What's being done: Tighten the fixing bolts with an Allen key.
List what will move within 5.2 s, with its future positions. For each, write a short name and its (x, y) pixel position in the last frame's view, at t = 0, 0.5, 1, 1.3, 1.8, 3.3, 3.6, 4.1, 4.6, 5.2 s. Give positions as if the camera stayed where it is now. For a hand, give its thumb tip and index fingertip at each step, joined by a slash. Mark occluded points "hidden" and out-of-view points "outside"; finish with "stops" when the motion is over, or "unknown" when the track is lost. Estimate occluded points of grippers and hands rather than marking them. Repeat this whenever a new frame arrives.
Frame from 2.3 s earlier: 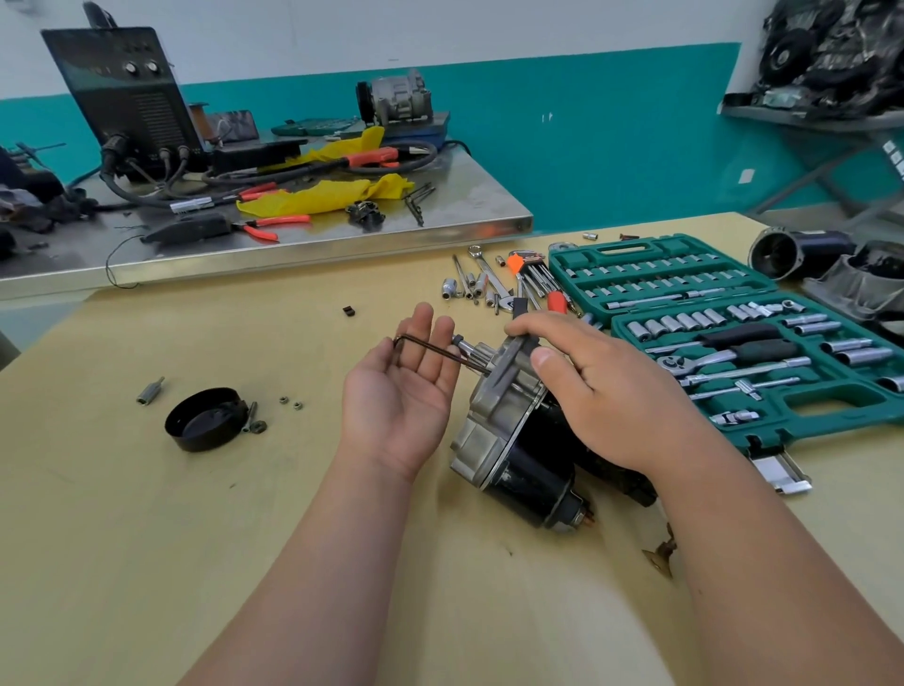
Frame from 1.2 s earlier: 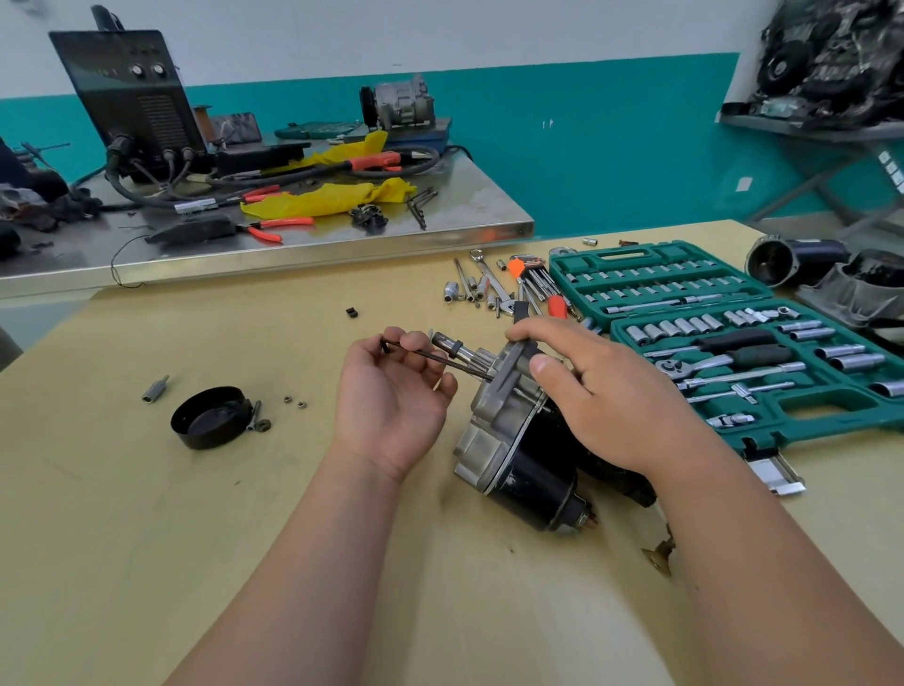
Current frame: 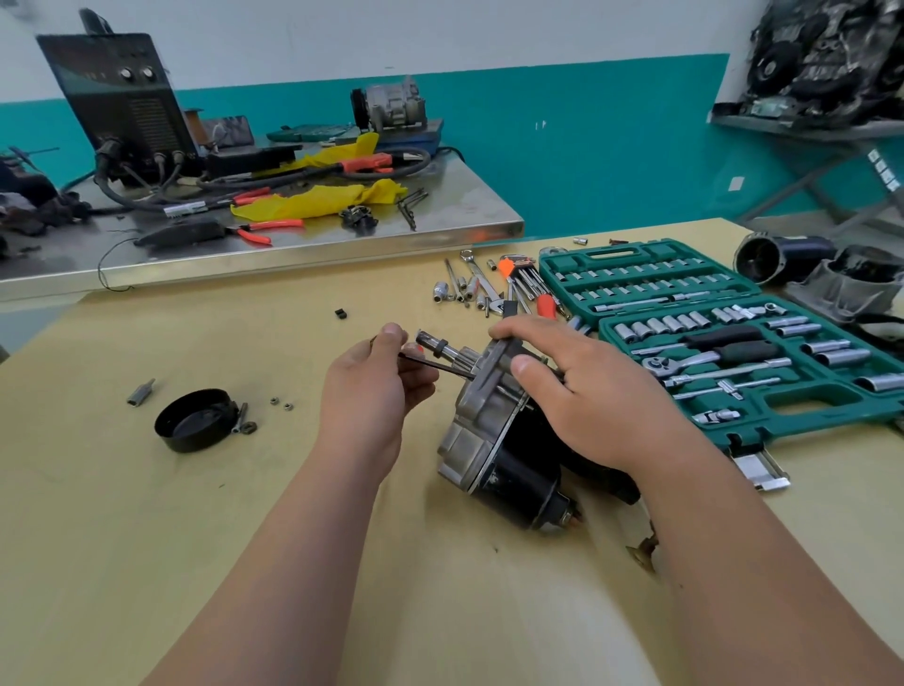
black Allen key: (420, 361) (420, 356) (415, 353) (430, 364) (443, 368) (427, 364) (414, 353) (413, 359) (416, 357) (414, 350)
left hand: (387, 328)/(412, 343) (383, 321)/(407, 319) (387, 322)/(411, 314) (393, 324)/(397, 329) (406, 310)/(393, 312) (369, 319)/(409, 302) (376, 314)/(410, 278) (378, 323)/(413, 295) (389, 332)/(408, 285) (378, 316)/(422, 298)

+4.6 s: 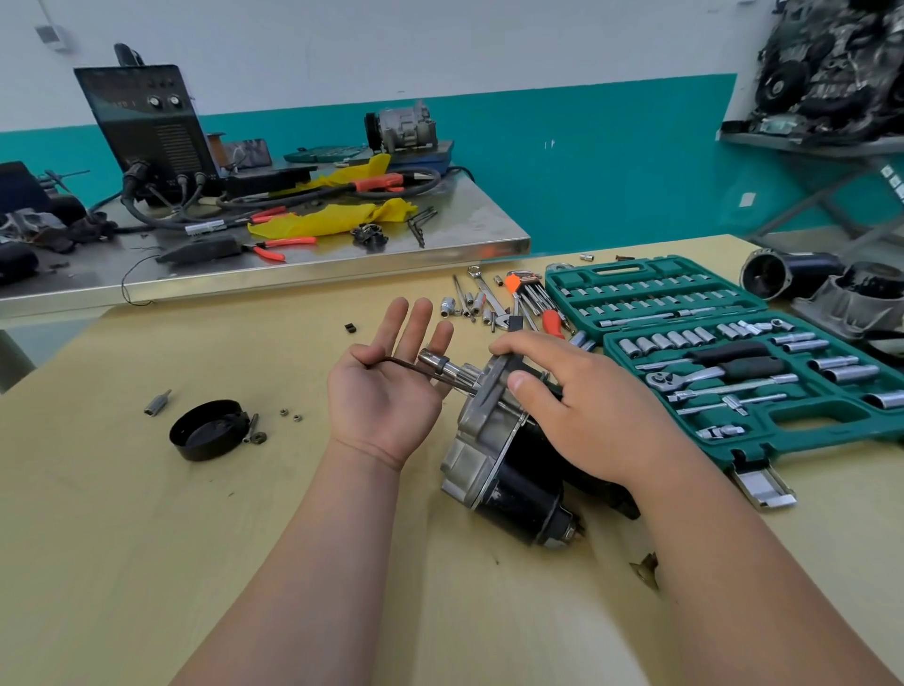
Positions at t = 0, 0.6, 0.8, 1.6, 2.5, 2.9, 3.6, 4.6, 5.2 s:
left hand: (394, 346)/(413, 301) (385, 330)/(427, 313) (385, 341)/(402, 354) (374, 342)/(415, 331) (363, 354)/(419, 344) (363, 352)/(434, 353) (377, 358)/(416, 354) (369, 343)/(419, 329) (372, 342)/(421, 327)

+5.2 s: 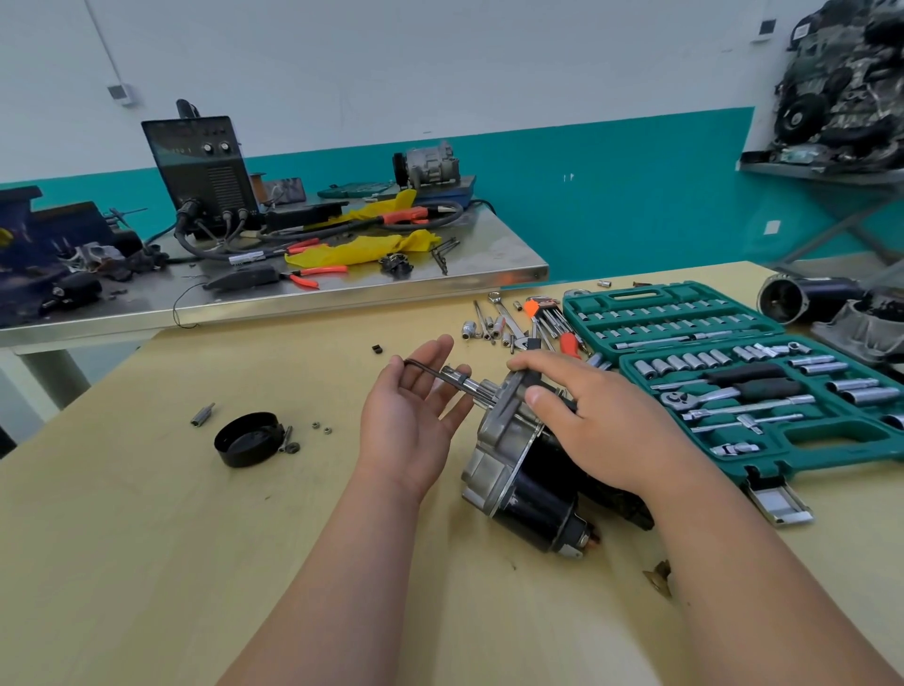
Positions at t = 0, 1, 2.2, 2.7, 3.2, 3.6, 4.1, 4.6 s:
black Allen key: (442, 378) (442, 378) (443, 380) (439, 382) (421, 436) (437, 451) (450, 476) (472, 519)
left hand: (399, 359)/(444, 345) (402, 357)/(444, 349) (404, 360)/(443, 354) (401, 362)/(438, 362) (387, 375)/(406, 388) (423, 388)/(439, 382) (448, 385)/(468, 391) (484, 380)/(507, 394)

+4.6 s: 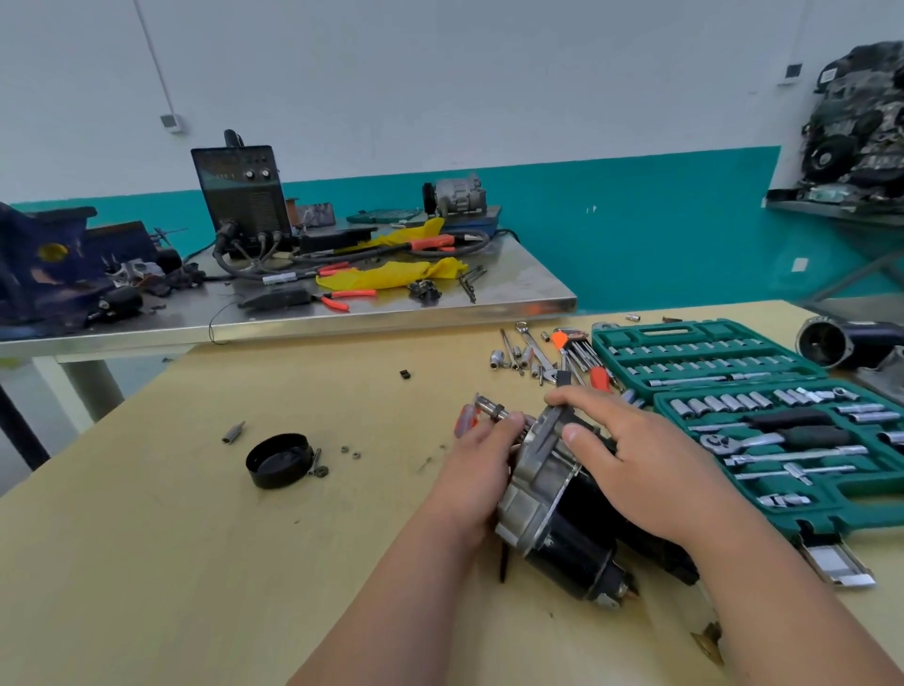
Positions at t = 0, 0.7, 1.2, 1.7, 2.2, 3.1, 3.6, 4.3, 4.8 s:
black and silver starter motor: (571, 506) (408, 500) (408, 501) (408, 501) (407, 501) (403, 503) (391, 488) (387, 499) (372, 502)
left hand: (519, 414)/(542, 429) (360, 435)/(379, 440) (360, 435)/(379, 440) (362, 435)/(382, 442) (360, 435)/(383, 444) (368, 408)/(395, 427) (346, 379)/(378, 396) (348, 425)/(373, 415) (365, 499)/(318, 432)
right hand: (558, 424)/(541, 385) (393, 423)/(377, 391) (395, 425)/(379, 393) (396, 425)/(381, 392) (396, 425)/(381, 393) (395, 428)/(381, 390) (422, 414)/(414, 366) (378, 544)/(385, 420) (336, 475)/(389, 414)

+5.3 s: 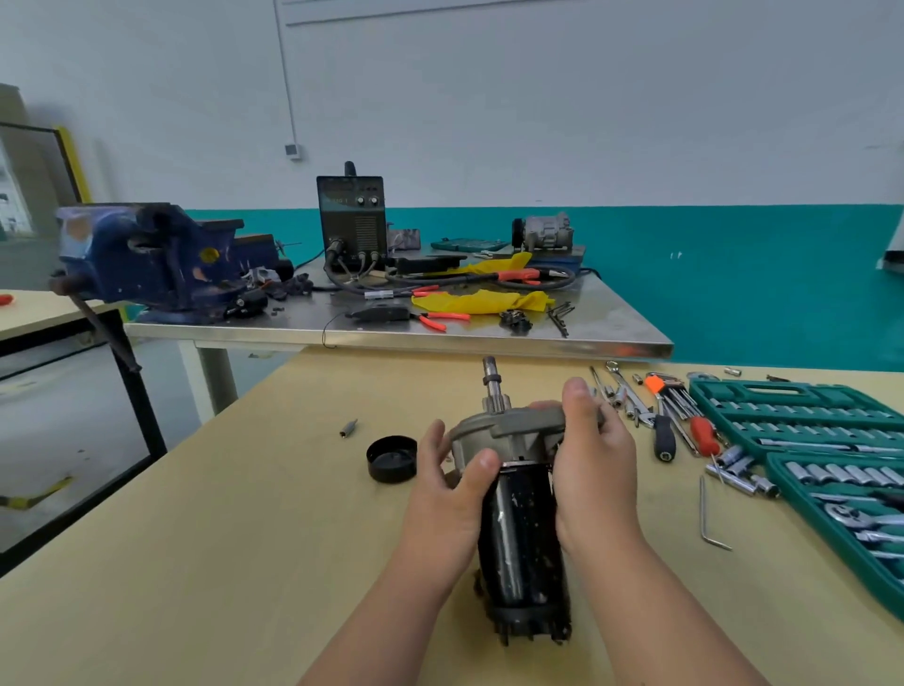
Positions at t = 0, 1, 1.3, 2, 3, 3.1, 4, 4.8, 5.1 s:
black and silver starter motor: (517, 495) (457, 476) (451, 473) (431, 472) (422, 477) (421, 478) (418, 481) (425, 481) (429, 482)
black Allen key: hidden (543, 545) (548, 486) (549, 368) (471, 375) (471, 371) (456, 373) (467, 381) (497, 389)
left hand: (511, 448)/(449, 407) (497, 510)/(441, 416) (485, 509)/(433, 415) (452, 515)/(422, 428) (451, 518)/(415, 432) (451, 517)/(417, 432) (450, 518)/(415, 431) (455, 519)/(421, 437) (463, 520)/(427, 439)
right hand: (571, 385)/(540, 405) (551, 527)/(544, 526) (557, 492)/(549, 493) (546, 361)/(519, 358) (461, 361)/(449, 377) (461, 360)/(450, 374) (446, 361)/(439, 349) (433, 296)/(444, 324) (495, 303)/(455, 300)

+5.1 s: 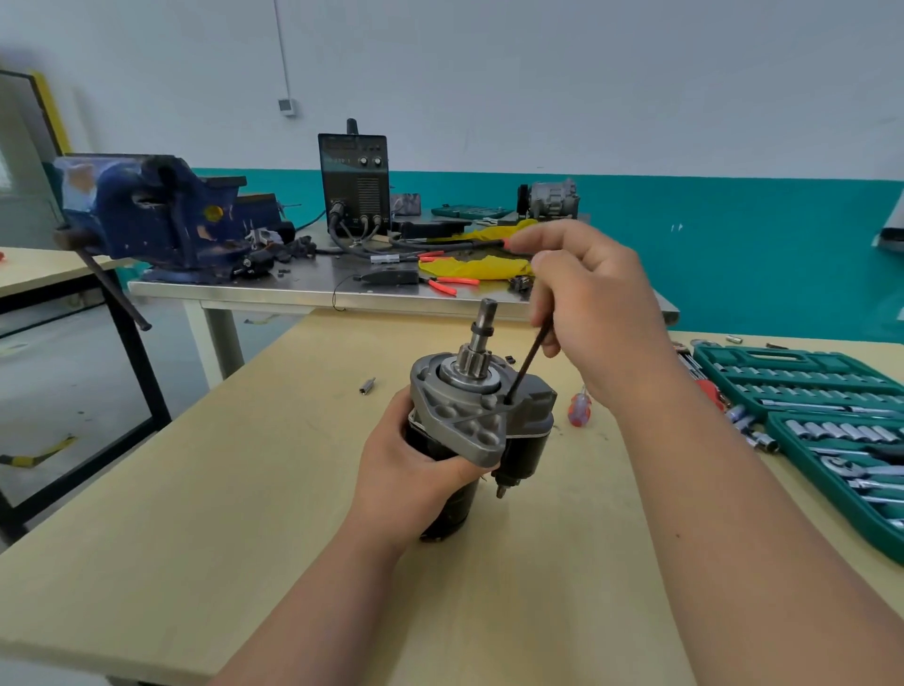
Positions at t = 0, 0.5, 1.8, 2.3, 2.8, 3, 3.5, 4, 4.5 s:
black Allen key: (540, 338) (550, 336) (522, 350) (523, 335) (529, 332) (526, 330) (536, 341) (564, 345) (570, 350)
right hand: (539, 255)/(504, 250) (561, 283)/(541, 280) (544, 276)/(573, 217) (536, 269)/(530, 252) (547, 273)/(524, 256) (569, 267)/(516, 262) (568, 277)/(550, 270) (583, 275)/(558, 277) (581, 271)/(562, 287)

